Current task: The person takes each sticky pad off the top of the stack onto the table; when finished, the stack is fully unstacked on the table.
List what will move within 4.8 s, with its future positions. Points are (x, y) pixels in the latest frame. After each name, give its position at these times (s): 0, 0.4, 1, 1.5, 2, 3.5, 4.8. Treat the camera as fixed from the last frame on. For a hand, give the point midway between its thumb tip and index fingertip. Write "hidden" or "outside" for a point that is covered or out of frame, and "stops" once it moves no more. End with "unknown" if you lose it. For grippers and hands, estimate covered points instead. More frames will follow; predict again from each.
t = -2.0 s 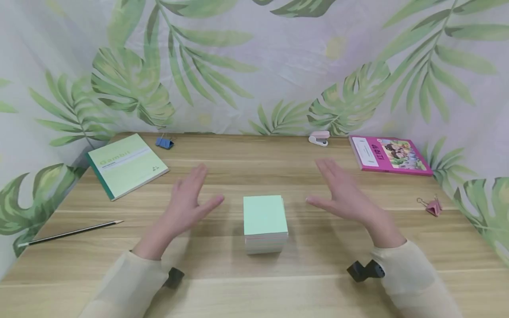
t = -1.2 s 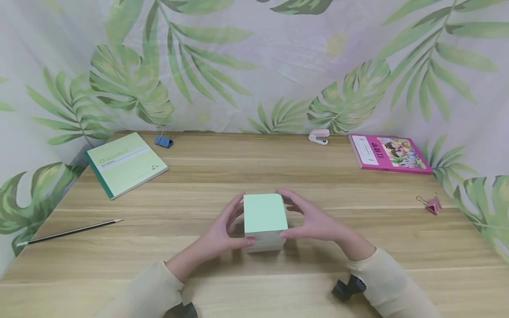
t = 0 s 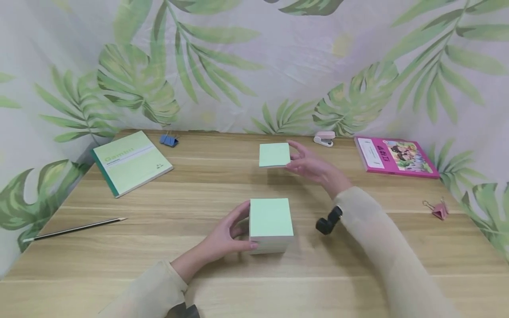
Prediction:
green sticky pad: (274, 155) (252, 163) (239, 163) stops
green sticky pad: (270, 217) (270, 217) (270, 217) (270, 217) (270, 217) (288, 161) (268, 151)
right hand: (278, 154) (255, 160) (241, 161) (247, 162) (271, 185) (291, 160) (270, 151)

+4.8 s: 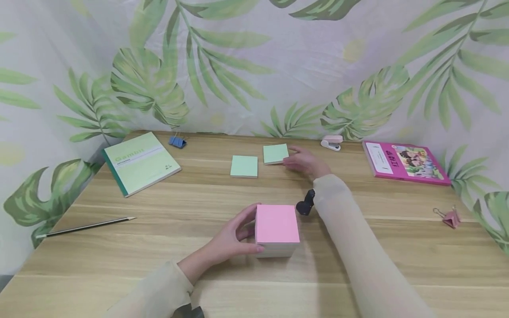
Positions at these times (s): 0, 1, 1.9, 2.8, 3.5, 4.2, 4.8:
pink sticky pad: (278, 223) (278, 223) (315, 210) (314, 156) (309, 155) stops
right hand: (278, 154) (281, 214) (316, 205) (315, 155) (315, 155) (287, 196) (281, 223)

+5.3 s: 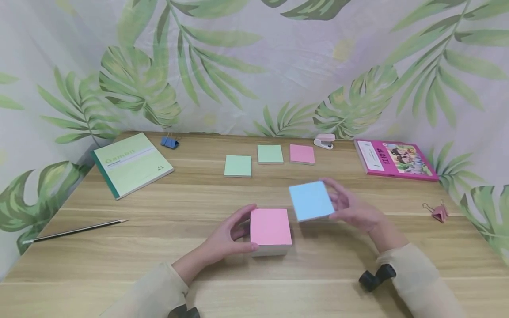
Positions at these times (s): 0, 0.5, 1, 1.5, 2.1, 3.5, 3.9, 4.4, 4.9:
blue sticky pad: (311, 201) (342, 158) stops
pink sticky pad: (270, 227) (270, 227) (270, 227) (270, 227) (270, 227) (288, 222) (294, 194) (253, 179) (233, 190)
right hand: (314, 196) (344, 157) (337, 158) (346, 154) (313, 171) (290, 219) (295, 190) (256, 175) (235, 186)

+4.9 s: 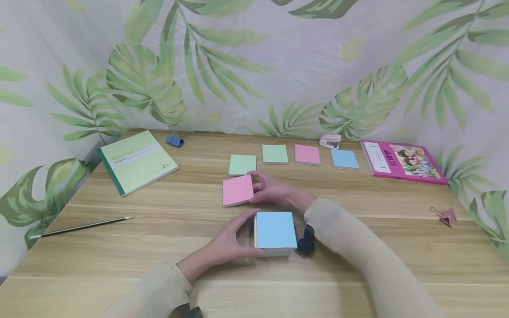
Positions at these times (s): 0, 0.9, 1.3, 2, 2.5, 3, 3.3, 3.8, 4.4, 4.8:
blue sticky pad: (276, 230) (276, 230) (276, 230) (276, 229) (295, 218) (282, 180) (274, 177) stops
right hand: (240, 186) (264, 184) (277, 211) (276, 227) (294, 213) (284, 178) (276, 175) (281, 175) (289, 198) (278, 222)

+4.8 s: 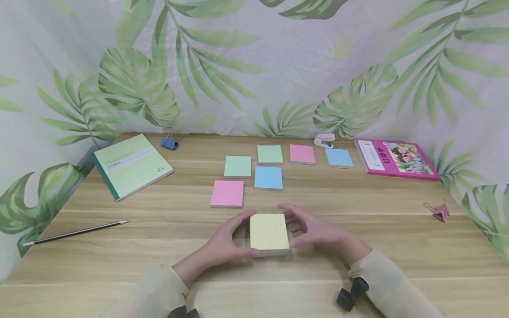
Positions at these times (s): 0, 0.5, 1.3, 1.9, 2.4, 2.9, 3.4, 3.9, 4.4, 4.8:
yellow sticky pad: (269, 231) (270, 232) (299, 209) (305, 176) stops
yellow sticky pad: hidden hidden (269, 233) (269, 233) (269, 233) (269, 233) (269, 233) (269, 234) (288, 224) (335, 186)
right hand: (273, 222) (270, 230) (302, 205) (306, 173) (309, 172) (304, 181) (272, 224) (270, 232) (288, 218) (335, 185)

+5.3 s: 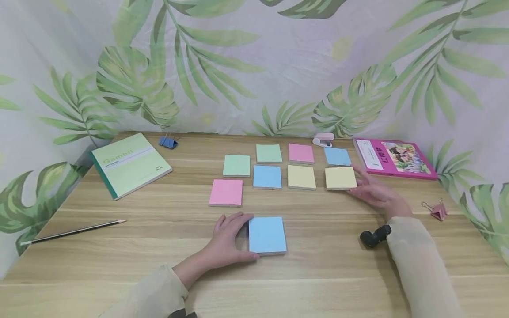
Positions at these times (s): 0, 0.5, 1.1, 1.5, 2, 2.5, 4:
blue sticky pad: (267, 235) (267, 235) (267, 235) (267, 235) (267, 235) (271, 233) (379, 196)
right hand: (342, 177) (346, 176) (320, 180) (277, 213) (268, 232) (271, 231) (380, 192)

